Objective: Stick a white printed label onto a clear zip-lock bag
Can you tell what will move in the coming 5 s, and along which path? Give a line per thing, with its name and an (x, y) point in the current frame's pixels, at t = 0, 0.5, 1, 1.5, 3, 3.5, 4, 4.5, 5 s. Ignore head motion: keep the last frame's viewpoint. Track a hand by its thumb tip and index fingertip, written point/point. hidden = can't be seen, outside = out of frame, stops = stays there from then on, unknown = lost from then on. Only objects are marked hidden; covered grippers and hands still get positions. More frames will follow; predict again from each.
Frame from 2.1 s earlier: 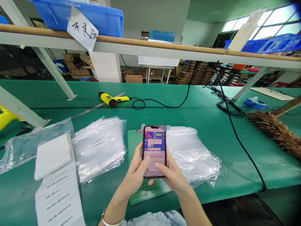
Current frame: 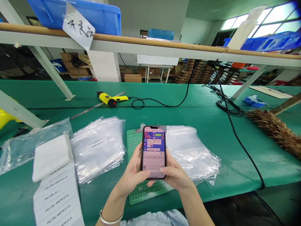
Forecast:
left hand: (152, 168)/(147, 140) (154, 170)/(148, 140) (153, 169)/(148, 141) (155, 165)/(149, 140) (153, 160)/(144, 140) (153, 169)/(147, 140) (151, 168)/(145, 142) (150, 163)/(145, 142) (151, 160)/(144, 142)
right hand: (159, 170)/(153, 143) (158, 165)/(154, 143) (160, 172)/(154, 145) (157, 168)/(154, 143) (156, 168)/(153, 143) (156, 172)/(153, 144) (152, 164)/(152, 146) (153, 174)/(152, 147) (151, 167)/(151, 146)

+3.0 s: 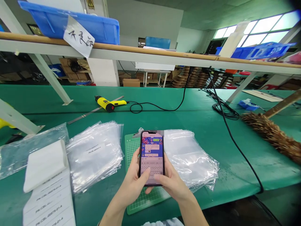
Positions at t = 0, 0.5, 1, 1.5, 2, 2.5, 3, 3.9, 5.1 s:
left hand: (151, 166)/(142, 145) (151, 175)/(145, 145) (149, 174)/(142, 147) (148, 168)/(143, 147) (149, 165)/(142, 147) (150, 172)/(143, 146) (144, 167)/(142, 148) (147, 171)/(143, 147) (147, 181)/(143, 146)
right hand: (154, 174)/(151, 148) (154, 178)/(151, 149) (149, 170)/(149, 151) (151, 180)/(150, 152) (149, 173)/(149, 151) (152, 166)/(149, 151) (155, 178)/(149, 150) (153, 183)/(149, 150) (153, 182)/(150, 150)

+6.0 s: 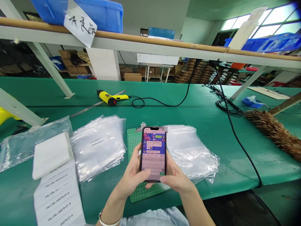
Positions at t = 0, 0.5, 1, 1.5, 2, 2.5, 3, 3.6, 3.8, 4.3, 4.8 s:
left hand: (151, 167)/(146, 142) (154, 167)/(150, 140) (154, 168)/(149, 140) (154, 167)/(148, 139) (155, 166)/(149, 138) (155, 167)/(149, 139) (157, 169)/(147, 138) (155, 165)/(145, 138) stops
right hand: (161, 181)/(153, 145) (161, 181)/(153, 143) (160, 180)/(153, 143) (161, 179)/(152, 145) (161, 177)/(154, 144) (161, 177)/(154, 144) (160, 152)/(153, 143) (156, 168)/(153, 143) (157, 165)/(153, 143) (155, 170)/(153, 142) (157, 173)/(153, 142)

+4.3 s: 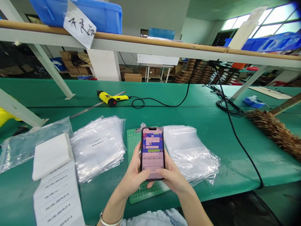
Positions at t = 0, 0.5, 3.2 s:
right hand: (154, 171)/(152, 143) (156, 174)/(153, 142) (161, 174)/(157, 142)

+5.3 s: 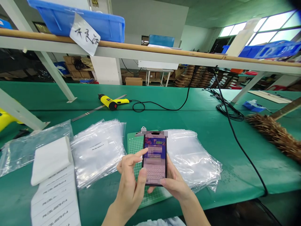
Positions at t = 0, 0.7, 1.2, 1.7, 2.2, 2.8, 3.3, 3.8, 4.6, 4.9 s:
left hand: (142, 167)/(142, 162) (130, 165)/(136, 167) (131, 162)/(123, 155) (134, 161)/(131, 159) (135, 164)/(132, 159) (154, 167)/(149, 145) (156, 177)/(151, 146) (152, 166)/(150, 145) (155, 172)/(150, 144) (155, 172)/(149, 144)
right hand: (161, 181)/(155, 149) (160, 170)/(155, 150) (158, 167)/(155, 148) (159, 167)/(156, 147) (160, 166)/(156, 146) (152, 179)/(156, 145) (158, 176)/(155, 147) (157, 174)/(154, 147) (158, 165)/(155, 147) (158, 170)/(155, 148)

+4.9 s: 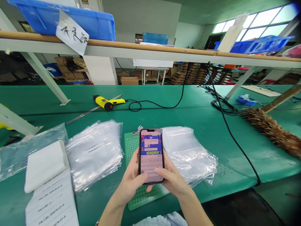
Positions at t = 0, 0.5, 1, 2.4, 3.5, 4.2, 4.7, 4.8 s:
left hand: (150, 170)/(145, 143) (147, 170)/(143, 144) (148, 173)/(145, 146) (146, 163)/(143, 143) (149, 173)/(142, 145) (152, 175)/(144, 144) stops
right hand: (154, 168)/(151, 147) (157, 176)/(150, 147) (157, 166)/(150, 148) (155, 172)/(151, 146) (158, 165)/(150, 147) (153, 164)/(150, 149) (158, 161)/(152, 146) (157, 161)/(151, 146)

